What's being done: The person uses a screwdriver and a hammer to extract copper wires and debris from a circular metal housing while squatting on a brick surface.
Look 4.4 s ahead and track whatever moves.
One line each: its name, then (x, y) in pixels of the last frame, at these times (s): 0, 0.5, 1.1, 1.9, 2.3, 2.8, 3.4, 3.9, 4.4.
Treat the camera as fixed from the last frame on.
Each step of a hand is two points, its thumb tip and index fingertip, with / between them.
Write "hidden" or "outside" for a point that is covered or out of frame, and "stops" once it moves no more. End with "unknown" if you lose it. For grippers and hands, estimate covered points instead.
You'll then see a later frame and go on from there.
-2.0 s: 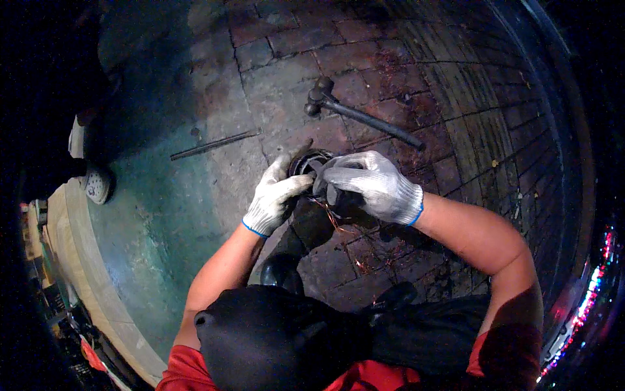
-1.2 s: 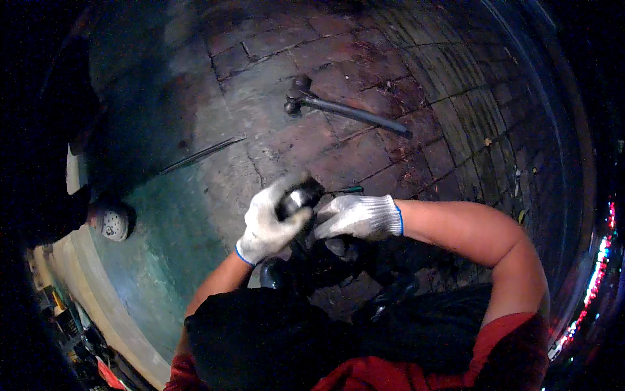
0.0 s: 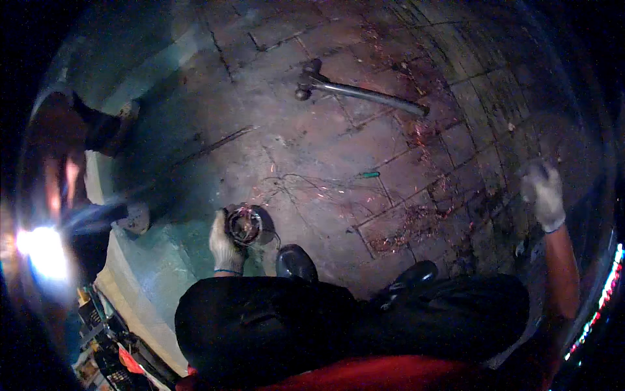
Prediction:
circular metal housing: (244, 225) (280, 186) (291, 180) (272, 206) (271, 195) (243, 192) (248, 186) (235, 193) (258, 181)
copper wire strands: (327, 184) (326, 161) (315, 154) (286, 179) (327, 180) (328, 169) (350, 166) (322, 177) (311, 151)
left hand: (220, 211)/(230, 207) (249, 166)/(266, 162) (261, 166)/(279, 159) (246, 190)/(268, 183) (255, 185)/(260, 174) (224, 181)/(231, 173) (232, 174)/(235, 168) (217, 183)/(221, 172) (233, 167)/(244, 162)
right hand: (530, 178)/(525, 162) (406, 224)/(400, 211) (309, 217)/(325, 201) (313, 183)/(327, 189) (387, 186)/(395, 181) (482, 155)/(473, 161) (550, 104)/(541, 99) (515, 158)/(515, 156) (553, 113)/(557, 109)

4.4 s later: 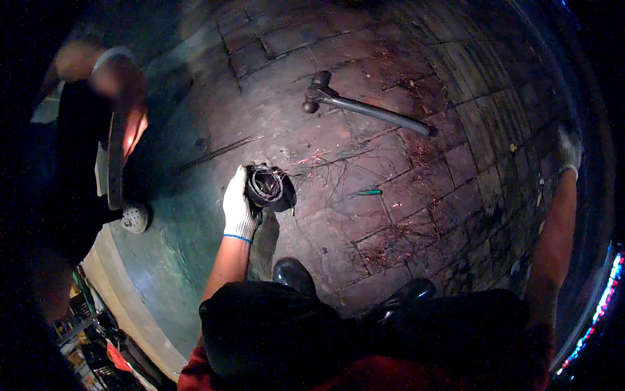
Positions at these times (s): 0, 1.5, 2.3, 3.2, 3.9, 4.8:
circular metal housing: (266, 186) (288, 199) (294, 205) (298, 213) (310, 205) (305, 213)
copper wire strands: (322, 159) hidden hidden (294, 229) (336, 194) (325, 209)
left hand: (241, 169)/(252, 165) (253, 177)/(291, 172) (268, 180)/(294, 177) (272, 183)/(297, 183) (290, 189)/(307, 182) (295, 193)/(306, 183)
right hand: (563, 130)/(567, 125) (290, 209)/(311, 208) (297, 246)/(298, 222) (311, 258)/(308, 242) (344, 183)/(354, 151) (317, 219)/(323, 209)

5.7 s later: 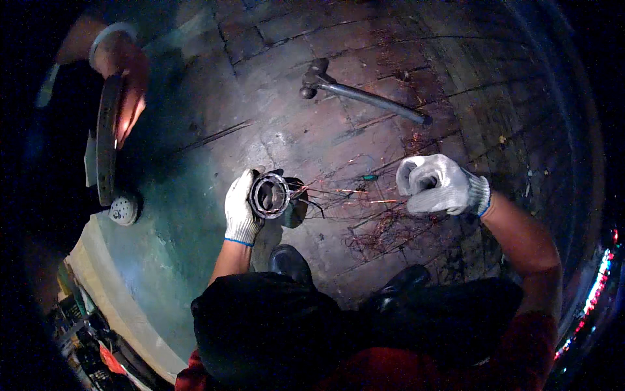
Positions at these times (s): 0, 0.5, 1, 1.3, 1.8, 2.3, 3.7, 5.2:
circular metal housing: (270, 195) (274, 194) (288, 190) (292, 191) (307, 192) (316, 190) (321, 200) (256, 173)
copper wire strands: (347, 195) (346, 176) (331, 167) (325, 165) (315, 141) (317, 141) (314, 144) (335, 196)
left hand: (247, 172)/(257, 171) (251, 167)/(272, 171) (260, 167)/(286, 170) (263, 167)/(292, 167) (286, 178)/(301, 172) (307, 189)/(313, 170) (306, 187)/(308, 171) (233, 153)/(243, 154)
right hand: (411, 212)/(422, 203) (448, 144)/(444, 150) (388, 208)/(395, 201) (343, 215)/(340, 203) (322, 175)/(326, 170) (328, 174)/(329, 170) (322, 156)/(316, 160) (407, 216)/(402, 210)

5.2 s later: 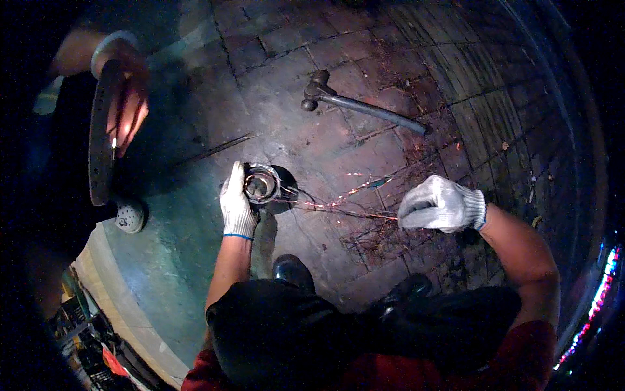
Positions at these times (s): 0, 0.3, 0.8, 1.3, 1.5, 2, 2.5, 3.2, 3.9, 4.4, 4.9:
circular metal housing: (261, 184) (259, 192) (270, 190) (292, 198) (285, 192) (282, 197) (287, 198) (301, 209) (270, 206) (254, 196) (285, 194)
copper wire strands: (337, 206) (337, 204) (353, 208) (324, 220) (325, 223) (329, 233) (319, 222) (344, 243) (336, 230) (335, 203) (349, 207)
left hand: (238, 164)/(247, 165) (230, 180)/(243, 169) (222, 178)/(254, 166) (254, 172)/(282, 168) (257, 168)/(277, 164) (251, 171)/(271, 170) (250, 175)/(279, 173) (263, 176)/(297, 179) (242, 182)/(270, 181) (219, 182)/(243, 176) (250, 170)/(279, 164)
right hand: (409, 227)/(405, 220) (417, 186)/(409, 186) (433, 116)/(434, 103) (321, 189)/(327, 180) (316, 220)/(315, 212) (363, 265)/(364, 257) (344, 240)/(345, 230) (317, 207)/(335, 201) (403, 234)/(403, 230) (525, 144)/(521, 143) (470, 113)/(477, 91)

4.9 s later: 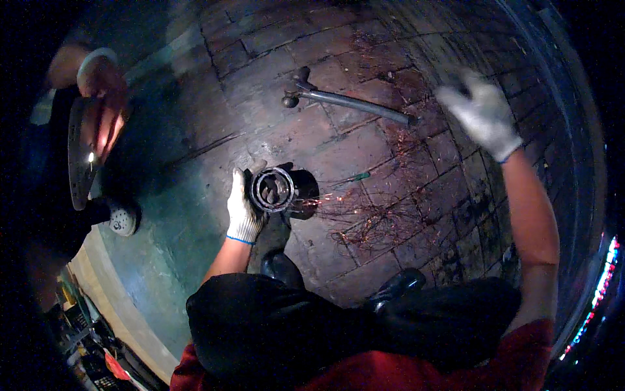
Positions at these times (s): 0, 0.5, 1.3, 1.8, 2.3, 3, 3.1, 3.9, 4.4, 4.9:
circular metal housing: (272, 190) (285, 198) (268, 199) (252, 177) (287, 186) (296, 186) (295, 187) (293, 192) (278, 190) (278, 186)
copper wire strands: (337, 200) (348, 230) (320, 196) (335, 191) (365, 163) (355, 173) (322, 192) (339, 192) (340, 173) (355, 178)
left hand: (238, 167)/(266, 160) (255, 172)/(283, 171) (241, 176)/(258, 174) (219, 165)/(238, 156) (271, 191)/(277, 174) (286, 199)/(285, 180) (288, 198)/(287, 183) (269, 192)/(286, 179) (248, 173)/(272, 171) (247, 171)/(266, 166)
right hand: (452, 98)/(459, 77) (297, 202)/(287, 191) (382, 134)/(396, 164) (420, 151)/(425, 172) (441, 84)/(437, 106) (353, 120)/(348, 79) (320, 167)/(313, 136) (309, 163)/(311, 157) (389, 112)/(406, 142) (458, 103)/(464, 131)

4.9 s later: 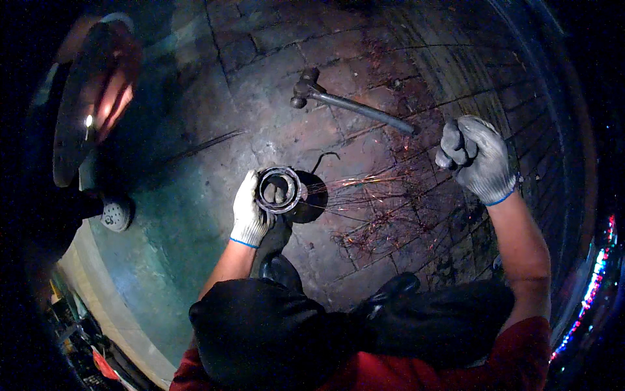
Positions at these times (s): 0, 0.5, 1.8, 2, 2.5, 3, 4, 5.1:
circular metal housing: (278, 190) (282, 198) (294, 198) (298, 193) (301, 198) (290, 200) (285, 188) (271, 210)
copper wire strands: (366, 184) (359, 181) (363, 184) (348, 186) hidden hidden (318, 225) (358, 192)
left hand: (247, 173)/(267, 169) (255, 183)/(273, 178) (270, 190)/(283, 177) (273, 188)/(286, 175) (273, 190)/(290, 181) (268, 190)/(286, 181) (263, 192)/(278, 176) (244, 189)/(261, 191)
right hand: (468, 117)/(472, 143) (456, 119)/(466, 147) (476, 88)/(472, 77) (373, 197)/(367, 184) (326, 187)/(334, 179) (305, 202)/(312, 194) (324, 211)/(323, 207) (454, 122)/(452, 135)

